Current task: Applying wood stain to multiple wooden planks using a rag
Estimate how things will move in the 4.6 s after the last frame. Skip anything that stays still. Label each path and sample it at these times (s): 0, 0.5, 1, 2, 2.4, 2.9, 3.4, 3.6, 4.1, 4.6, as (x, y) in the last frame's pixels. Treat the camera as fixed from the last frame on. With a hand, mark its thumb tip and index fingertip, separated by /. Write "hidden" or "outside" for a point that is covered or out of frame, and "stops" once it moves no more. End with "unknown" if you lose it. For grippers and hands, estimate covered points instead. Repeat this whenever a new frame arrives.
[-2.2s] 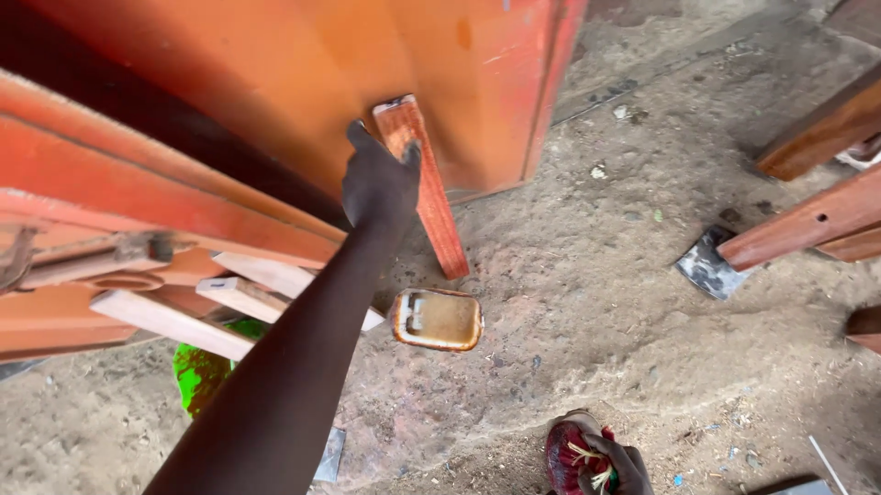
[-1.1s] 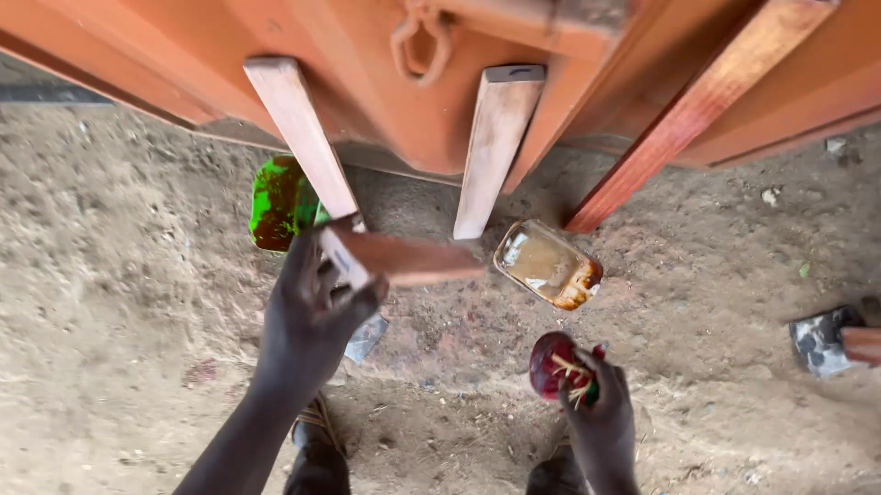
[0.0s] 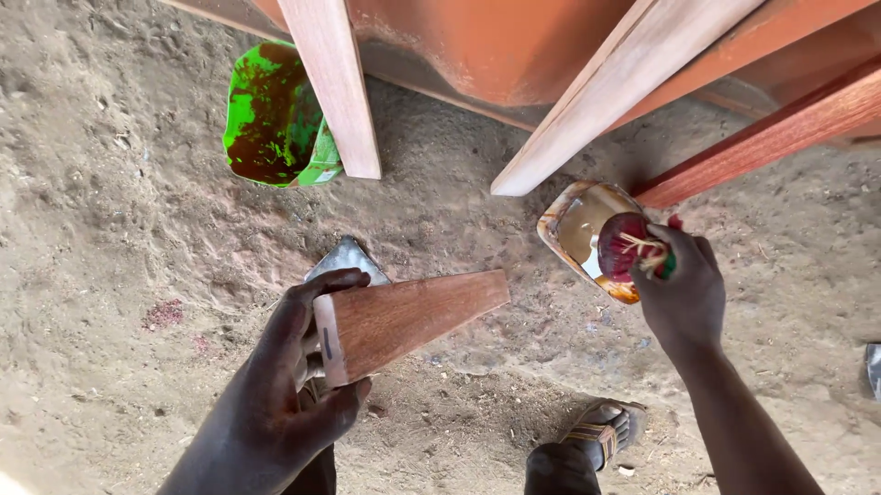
red cloth rag pad: (630, 247) (607, 254) (583, 313) (460, 348) (428, 353) (398, 338) (367, 376) (348, 386) (368, 342) (341, 341)
light brown wooden plank: (409, 320) (416, 325) (407, 323) (359, 343) (348, 351) (319, 362) (378, 334) (367, 332) (319, 333) (317, 330)
left hand: (364, 389)/(360, 287) (386, 392)/(358, 283) (378, 382)/(360, 289) (278, 362)/(315, 344) (282, 361)/(323, 346) (276, 362)/(319, 352) (272, 351)/(313, 344) (265, 348)/(296, 368) (246, 341)/(275, 338) (223, 338)/(251, 331)
right hand: (643, 269)/(654, 227) (622, 252)/(630, 232) (598, 306)/(583, 285) (485, 372)/(487, 328) (453, 381)/(451, 337) (426, 365)/(425, 305) (398, 413)/(396, 348) (389, 421)/(372, 356) (359, 363)/(382, 316) (346, 351)/(316, 329)

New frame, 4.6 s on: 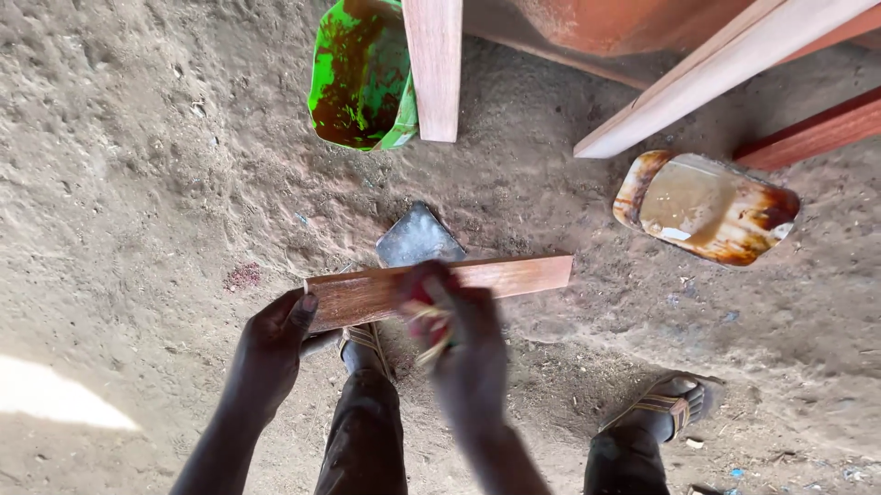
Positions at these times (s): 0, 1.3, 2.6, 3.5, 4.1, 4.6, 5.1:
red cloth rag pad: (429, 304) (540, 285) (527, 335) (445, 381) (583, 315) (591, 408) (560, 434)
light brown wooden plank: (399, 293) (432, 295) (460, 331) (472, 320) (434, 323) (584, 354) (553, 333)
left hand: (312, 300)/(334, 293) (307, 311)/(323, 313) (367, 364)/(391, 336) (338, 367)/(367, 332) (309, 352)/(344, 336) (527, 399)/(546, 365) (513, 355)/(475, 325)
right hand: (432, 314)/(407, 292) (531, 290)/(534, 272) (541, 344)/(552, 316) (450, 399)/(450, 366) (585, 329)/(600, 286) (597, 411)/(610, 319) (558, 456)/(584, 343)

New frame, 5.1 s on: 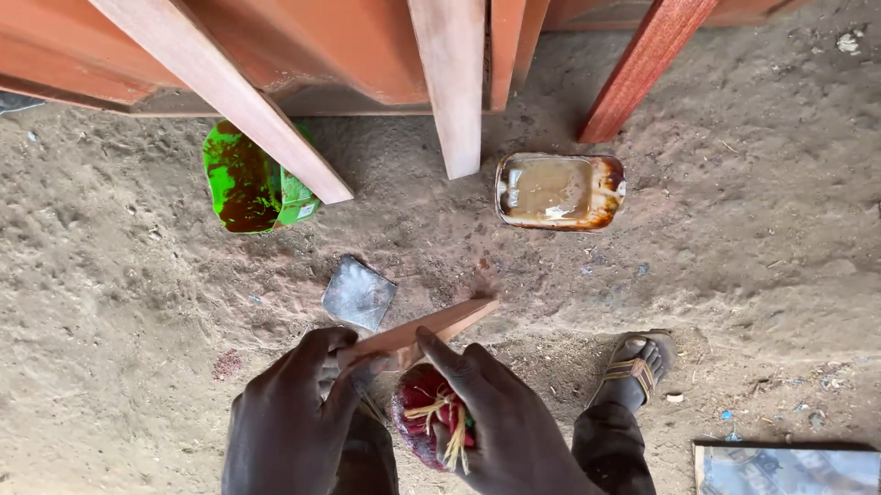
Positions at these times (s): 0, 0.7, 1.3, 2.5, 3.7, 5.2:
red cloth rag pad: (432, 414) (532, 357) (563, 193) (577, 210) (418, 334) (426, 311)
light brown wooden plank: (416, 334) (399, 326) (420, 325) (410, 322) (356, 356) (369, 338)
left hand: (375, 360)/(353, 345) (400, 382)/(337, 319) (424, 408)/(371, 327) (399, 396)/(347, 321) (348, 420)/(309, 341) (314, 419)/(283, 358)
right hand: (451, 435)/(423, 335) (537, 360)/(531, 300) (580, 212)/(566, 176) (588, 229)/(589, 187) (453, 347)/(433, 307) (459, 326)/(428, 288)

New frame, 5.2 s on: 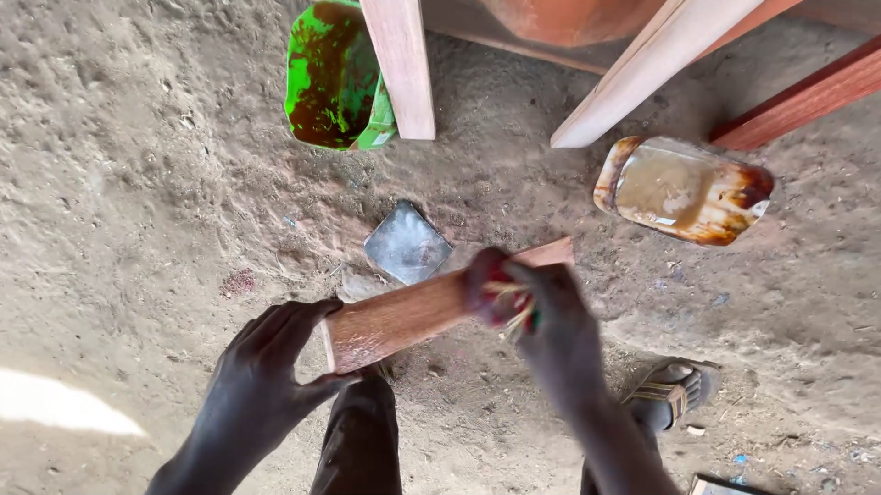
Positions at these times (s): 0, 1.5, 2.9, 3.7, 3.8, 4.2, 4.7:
red cloth rag pad: (497, 289) (583, 243) (470, 372) (561, 384) (573, 394) (597, 402) (445, 379)
light brown wooden plank: (438, 305) (458, 317) (447, 333) (529, 307) (537, 305) (581, 298) (502, 305)
left hand: (359, 380)/(338, 304) (363, 400)/(345, 355) (382, 417)/(347, 376) (508, 437)/(452, 338) (511, 430)/(457, 328) (529, 450)/(492, 343) (429, 425)/(400, 342)
right hand: (527, 314)/(509, 264) (597, 259)/(583, 227) (467, 383)/(474, 351) (577, 406)/(584, 355) (594, 422)/(596, 360) (616, 427)/(614, 354) (454, 413)/(450, 353)

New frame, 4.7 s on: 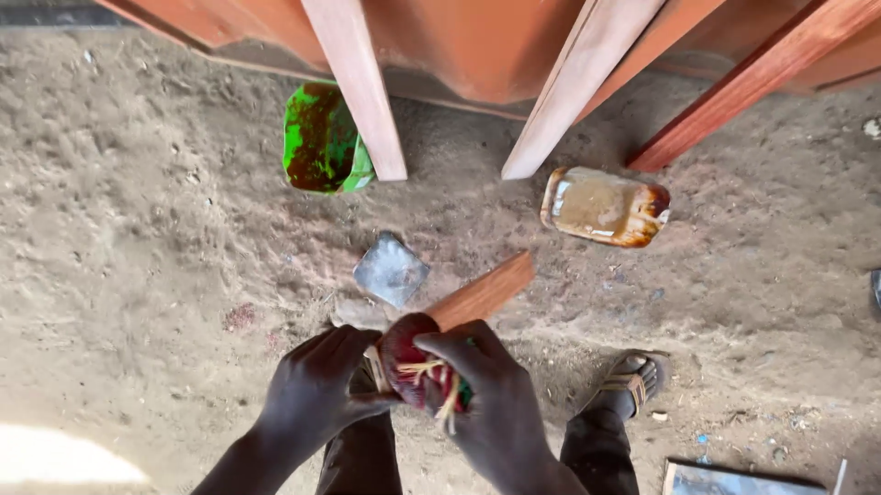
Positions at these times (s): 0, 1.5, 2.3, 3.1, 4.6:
red cloth rag pad: (418, 363) (512, 286) (609, 358) (582, 348) (555, 338)
light brown wooden plank: (461, 307) (427, 334) (488, 304) (457, 99) (460, 104)
left hand: (411, 407)/(383, 341) (362, 411)/(334, 372) (465, 355)/(409, 312) outside/(376, 31) (434, 42)/(402, 13)
right hand: (429, 391)/(419, 340) (520, 300)/(505, 272) (620, 375)/(632, 337) (590, 365)/(607, 327) (564, 353)/(577, 318)

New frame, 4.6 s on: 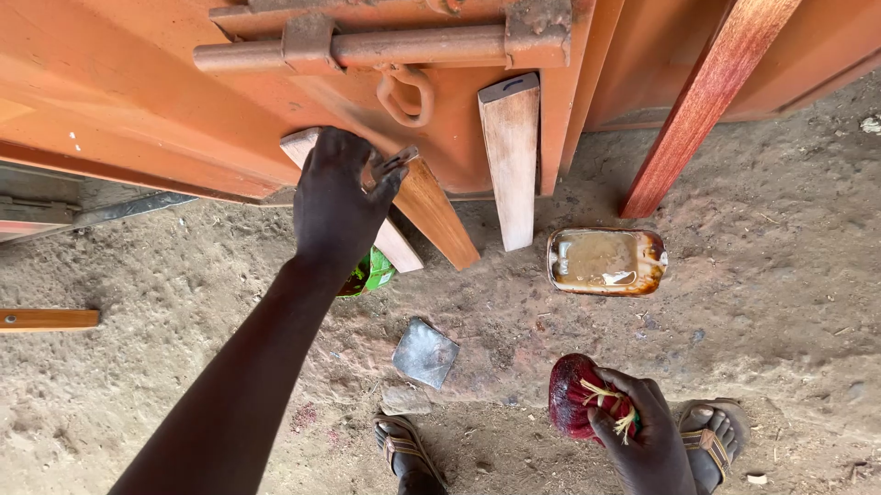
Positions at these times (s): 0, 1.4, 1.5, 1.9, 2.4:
left hand: (400, 173)/(372, 161) (367, 214)/(365, 171) (390, 207)/(352, 168) (357, 158)/(356, 150) (379, 151)/(370, 148)
right hand: (595, 413)/(601, 373) (579, 410)/(583, 371) (578, 410)/(582, 372) (575, 411)/(578, 375) (580, 407)/(585, 369)

